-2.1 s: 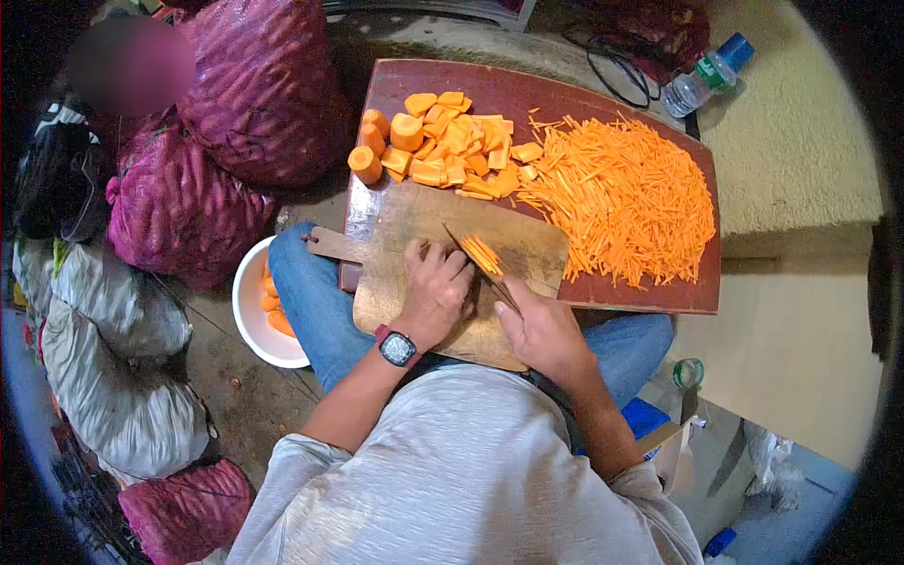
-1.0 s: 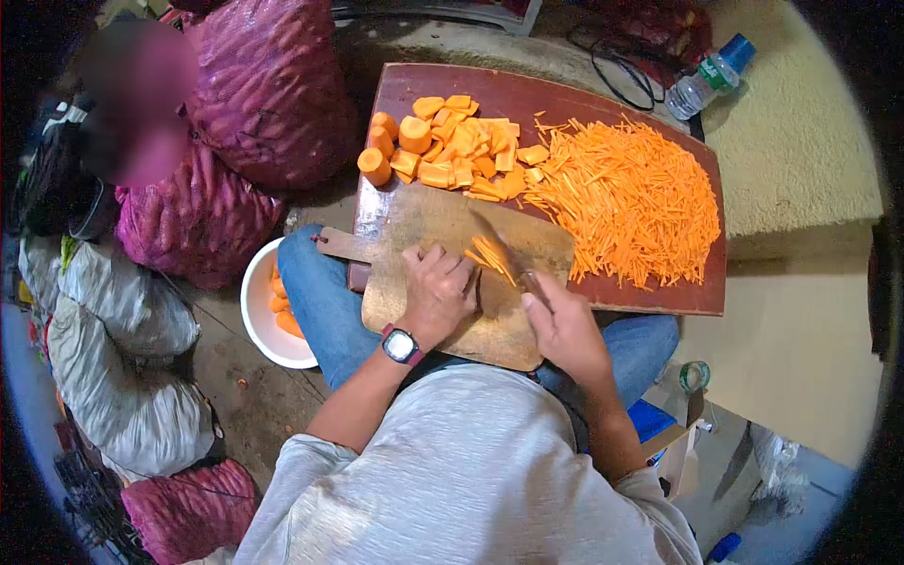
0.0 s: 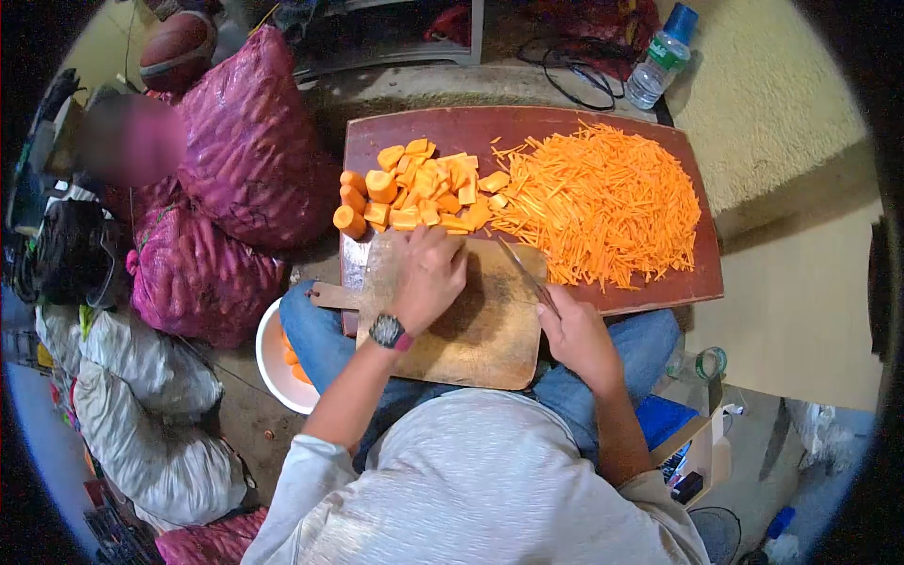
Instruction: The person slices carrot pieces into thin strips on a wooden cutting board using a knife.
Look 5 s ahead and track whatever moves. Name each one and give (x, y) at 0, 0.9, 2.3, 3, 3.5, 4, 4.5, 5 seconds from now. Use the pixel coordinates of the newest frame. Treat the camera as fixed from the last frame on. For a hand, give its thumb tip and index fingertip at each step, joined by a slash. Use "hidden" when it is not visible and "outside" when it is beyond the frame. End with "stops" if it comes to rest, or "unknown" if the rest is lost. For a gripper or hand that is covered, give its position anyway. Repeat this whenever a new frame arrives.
kitchen knife: (525, 275) (528, 267) (463, 304) (455, 301) (453, 307) (443, 297) (454, 310) (439, 295)
stack of carrot slices: hidden (467, 193) (443, 293) stops
left hand: (459, 254)/(457, 250) (472, 194)/(473, 185) (439, 326)/(447, 300) (440, 319)/(444, 298) stops
right hand: (539, 309)/(543, 295) (549, 300)/(553, 291) (483, 335)/(484, 316) (473, 342)/(476, 318) (474, 345)/(475, 319) (467, 338)/(468, 313) (476, 346)/(476, 321) (463, 335)/(464, 310)

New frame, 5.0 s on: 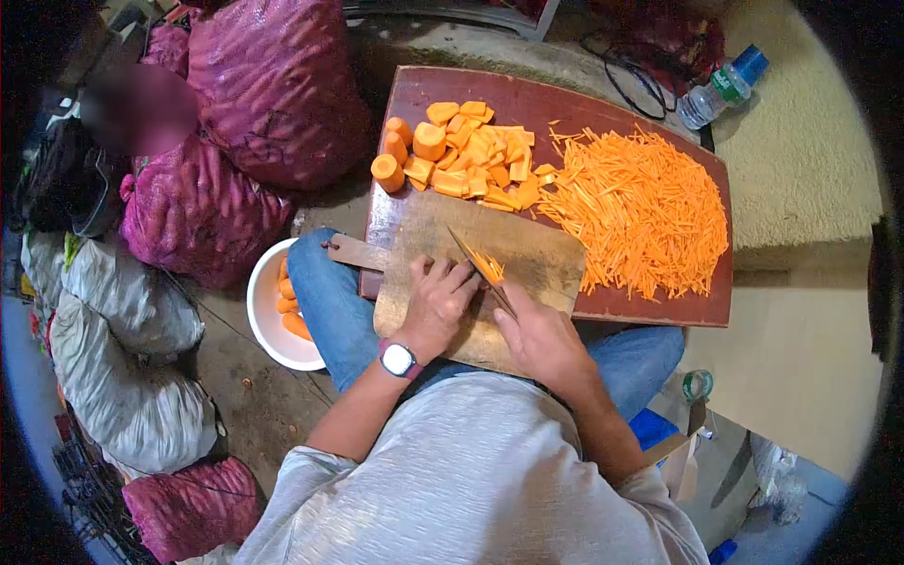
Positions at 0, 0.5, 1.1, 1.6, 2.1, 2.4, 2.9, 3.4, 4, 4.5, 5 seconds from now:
kitchen knife: (482, 273) (493, 279) (482, 279) (480, 282) (479, 285) (479, 281) (490, 295) (503, 286) (484, 304) (629, 232) (587, 271)
left hand: (472, 296)/(477, 277) (471, 296)/(477, 275) (468, 297)/(475, 274) (465, 301)/(472, 276) (462, 300)/(470, 274) (461, 300)/(471, 276) (459, 298)/(467, 274) (464, 292)/(467, 272) (437, 265)/(438, 256) (453, 281)/(454, 272) (546, 247)/(555, 220)
right hand: (501, 320)/(504, 294) (506, 324)/(512, 299) (497, 321)/(504, 296) (497, 326)/(503, 301) (498, 327)/(506, 308) (499, 326)/(506, 302) (509, 333)/(511, 310) (517, 330)/(517, 307) (514, 341)/(511, 321) (633, 267)/(633, 252) (600, 315)/(615, 284)

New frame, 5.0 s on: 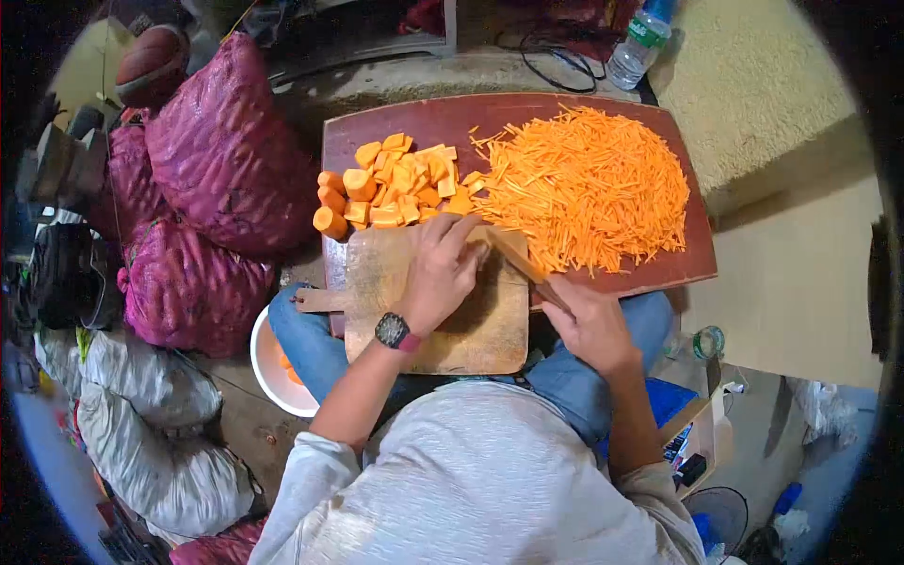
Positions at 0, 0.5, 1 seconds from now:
kitchen knife: (520, 263) (535, 259) (538, 265)
left hand: (475, 252)/(474, 223) (520, 245)/(514, 200) (509, 192)/(509, 166)

